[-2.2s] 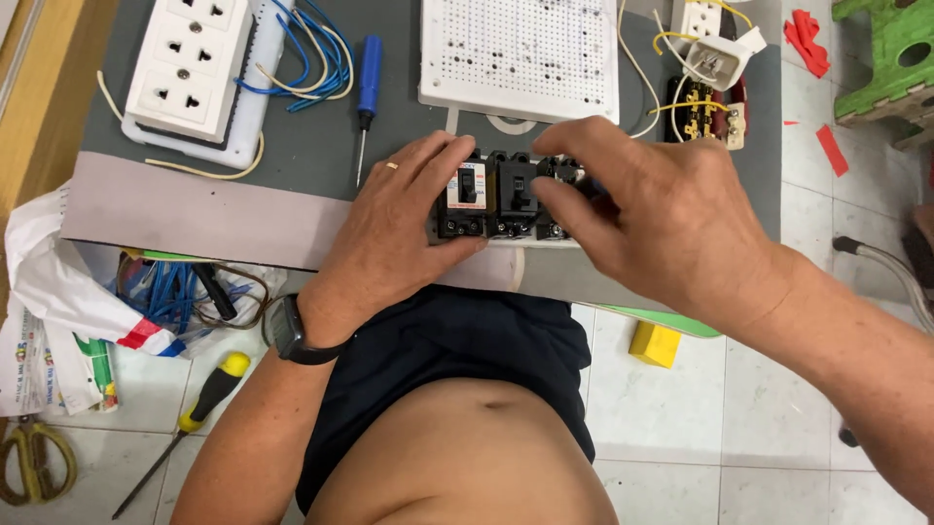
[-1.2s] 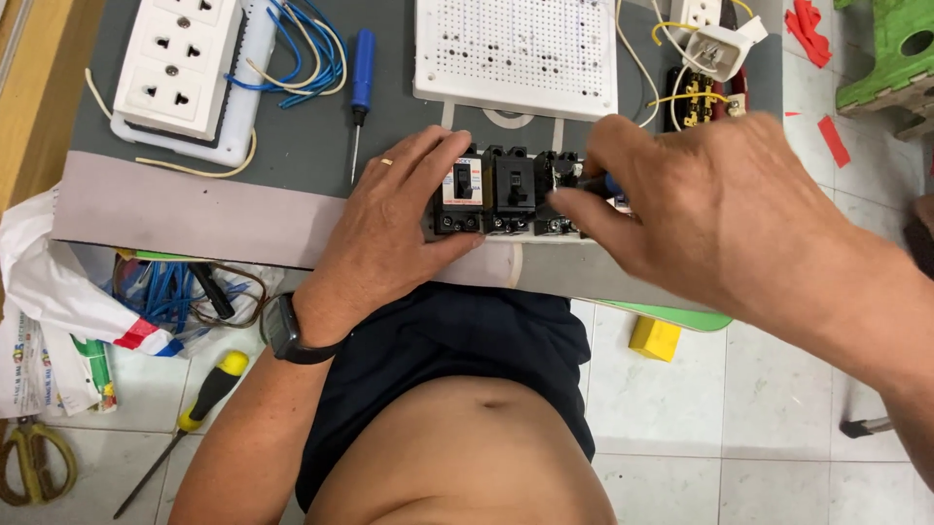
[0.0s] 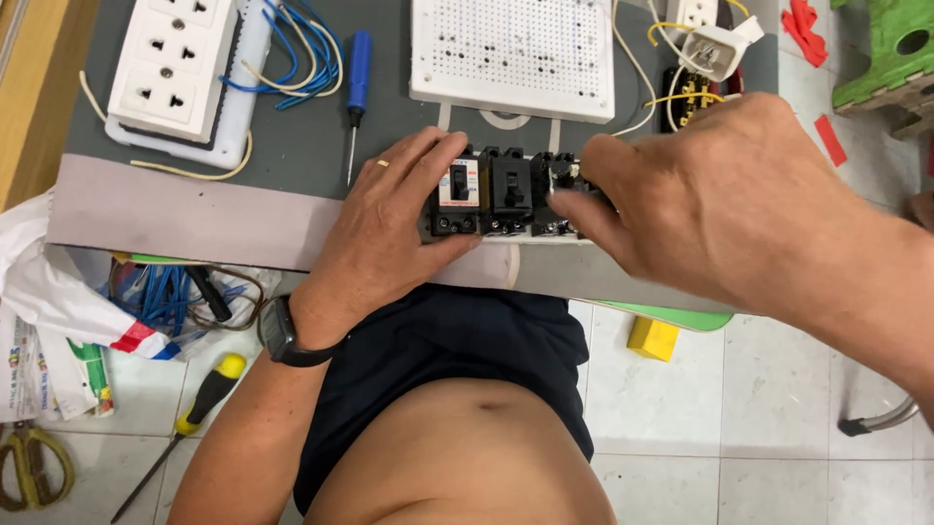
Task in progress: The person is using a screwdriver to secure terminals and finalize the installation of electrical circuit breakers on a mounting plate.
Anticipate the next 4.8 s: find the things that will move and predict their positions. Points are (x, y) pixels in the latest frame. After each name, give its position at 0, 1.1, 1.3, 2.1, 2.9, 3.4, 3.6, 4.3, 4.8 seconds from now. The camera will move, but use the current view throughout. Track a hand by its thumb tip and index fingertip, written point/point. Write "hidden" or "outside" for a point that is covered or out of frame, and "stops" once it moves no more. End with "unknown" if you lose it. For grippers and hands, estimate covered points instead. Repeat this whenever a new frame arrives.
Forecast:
screwdriver with dark blue and black handle: (582, 181) (581, 187) (581, 202) (570, 211) (580, 214) (577, 207) (576, 204) (556, 211) (564, 219)
right hand: (562, 194)/(650, 198) (552, 201)/(640, 198) (564, 203)/(639, 205) (573, 215)/(620, 200) (569, 226)/(637, 212) (561, 225)/(612, 196) (560, 220)/(611, 192) (552, 227)/(581, 203) (565, 231)/(577, 216)

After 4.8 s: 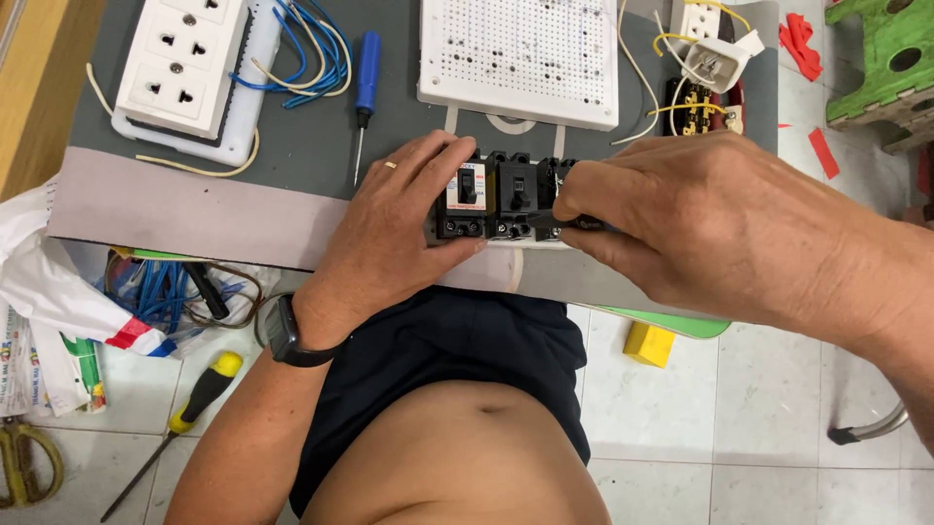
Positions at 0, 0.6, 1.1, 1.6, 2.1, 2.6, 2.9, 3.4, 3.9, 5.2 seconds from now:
screwdriver with dark blue and black handle: (572, 222) (573, 225) (576, 199) (548, 213) (533, 211) (552, 188) (564, 188) (586, 188) hidden hidden
right hand: (573, 234)/(585, 219) (573, 238)/(568, 220) (548, 224)/(597, 198) (552, 216)/(545, 219) (499, 246)/(532, 197) (526, 193)/(526, 167) (513, 170)/(515, 165) (534, 161)/(540, 161) (521, 199)/(506, 204) (584, 219)/(480, 180)

